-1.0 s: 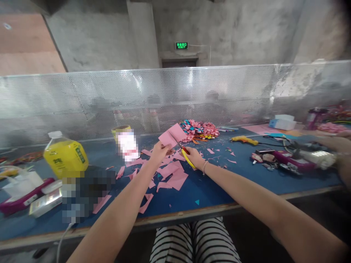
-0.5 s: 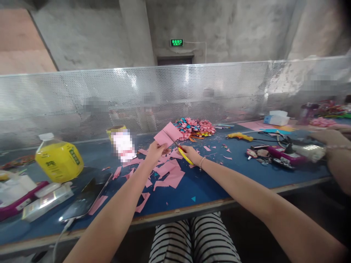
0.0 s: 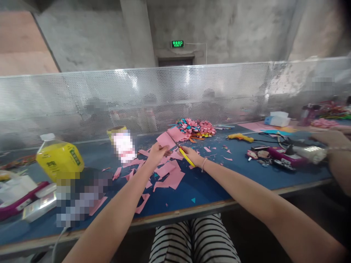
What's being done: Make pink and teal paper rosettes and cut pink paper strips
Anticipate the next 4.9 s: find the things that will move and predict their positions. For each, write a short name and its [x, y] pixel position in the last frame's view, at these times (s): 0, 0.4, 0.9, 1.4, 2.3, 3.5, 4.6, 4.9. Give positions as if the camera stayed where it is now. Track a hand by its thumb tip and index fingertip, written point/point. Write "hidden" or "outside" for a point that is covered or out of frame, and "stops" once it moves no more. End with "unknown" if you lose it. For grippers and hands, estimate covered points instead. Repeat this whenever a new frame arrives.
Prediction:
yellow and red scissors: [184, 154] [184, 155] [184, 154] [183, 154] [184, 154] [182, 156] [188, 147] [189, 147]
pink paper sheet: [170, 138] [171, 138] [172, 138] [171, 138] [174, 139] [178, 149] [181, 148] [182, 151]
left hand: [170, 146]/[169, 145] [171, 146]/[168, 145] [171, 146]/[169, 146] [171, 146]/[169, 146] [172, 149]/[170, 148] [175, 156]/[177, 154] [182, 152]/[176, 152] [174, 152]/[172, 151]
right hand: [176, 152]/[180, 155] [176, 152]/[180, 155] [177, 152]/[179, 154] [176, 151]/[180, 154] [176, 151]/[179, 154] [183, 154]/[183, 152] [183, 150]/[186, 144] unknown

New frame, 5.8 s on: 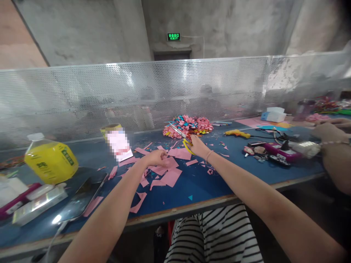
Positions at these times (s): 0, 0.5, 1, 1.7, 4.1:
yellow and red scissors: [187, 143] [191, 140] [185, 150] [188, 149] [189, 144]
wide pink paper piece: [171, 177] [171, 177] [171, 177] [171, 179] [179, 155]
pink paper piece: [163, 167] [170, 162] [174, 153] hidden hidden
left hand: [166, 166]/[168, 158] [168, 157]/[166, 157] [176, 150]/[168, 150] [168, 181]/[170, 172] [151, 137]/[148, 134]
right hand: [190, 145]/[188, 142] [192, 142]/[193, 140] [176, 156]/[183, 147] [186, 150]/[187, 146] [185, 147]/[187, 144]

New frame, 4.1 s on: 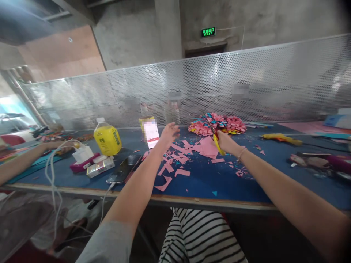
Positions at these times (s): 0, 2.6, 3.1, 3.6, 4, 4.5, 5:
yellow and red scissors: [216, 140] [210, 146] stops

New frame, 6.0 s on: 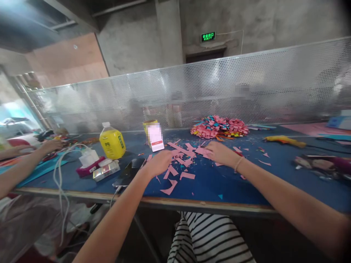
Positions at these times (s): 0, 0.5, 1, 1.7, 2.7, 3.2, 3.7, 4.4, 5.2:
long pink paper strip: [136, 182] [136, 182] [136, 182] [136, 182] [136, 182] [136, 182] [136, 182] [142, 186] [143, 195]
short pink paper strip: [188, 175] [188, 175] [188, 175] [173, 172] [169, 172] [166, 173] hidden hidden [187, 178]
left hand: [171, 159]/[175, 159] [167, 179]/[171, 180] [167, 181]/[170, 178] [162, 185]/[162, 184] [162, 183]/[164, 184] [158, 202]/[162, 187] [143, 198]/[141, 186] [137, 205]/[146, 190] [137, 199]/[143, 196]
right hand: [207, 153]/[205, 152] [196, 167]/[190, 168] [192, 174]/[183, 169] [178, 180]/[171, 176] [174, 175]/[176, 178] [171, 174]/[165, 173] [172, 183]/[163, 189] [172, 183]/[163, 186] [163, 171]/[165, 176]

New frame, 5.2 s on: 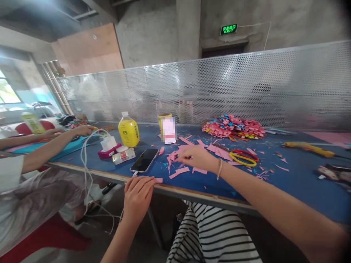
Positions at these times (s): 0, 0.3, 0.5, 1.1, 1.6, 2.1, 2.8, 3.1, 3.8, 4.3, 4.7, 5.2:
long pink paper strip: [157, 180] [166, 174] [164, 172] [163, 176] [169, 174] [182, 181] [189, 169] [190, 169] [234, 169] [241, 169] [249, 169] [247, 171]
narrow pink paper strip: [179, 172] [179, 172] [174, 175] [174, 178] [179, 191] [185, 188] hidden hidden hidden hidden hidden hidden
left hand: [153, 183]/[158, 181] [166, 176]/[171, 176] [162, 176]/[165, 174] [159, 178]/[163, 178] [164, 176]/[168, 176] [177, 182]/[184, 179] [186, 170]/[185, 169] [188, 171]/[187, 170] [162, 150]/[160, 150] [164, 149]/[164, 150] [210, 164]/[216, 164] [199, 175]/[202, 174]

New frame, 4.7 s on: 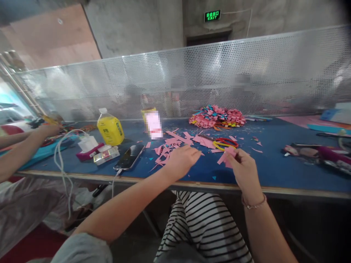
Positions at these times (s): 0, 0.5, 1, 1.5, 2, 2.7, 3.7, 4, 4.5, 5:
long pink paper strip: [227, 156] [224, 158] [223, 158] [223, 160] [220, 161] [181, 171] [225, 163] stops
left hand: [192, 156]/[198, 155] [182, 167]/[186, 166] [174, 171]/[183, 163] [176, 177]/[178, 164] [175, 184]/[181, 183] [175, 168]/[168, 165] [158, 151]/[157, 151] [153, 149]/[157, 151] [171, 140]/[173, 146] [183, 150]/[189, 147]
right hand: [226, 153]/[226, 158] [224, 155]/[223, 158] [222, 156]/[222, 160] [222, 157]/[222, 162] [220, 159]/[219, 158] [178, 171]/[176, 172] [223, 159]/[222, 157] [223, 159]/[221, 158] [226, 158]/[225, 155] [226, 158]/[222, 157]

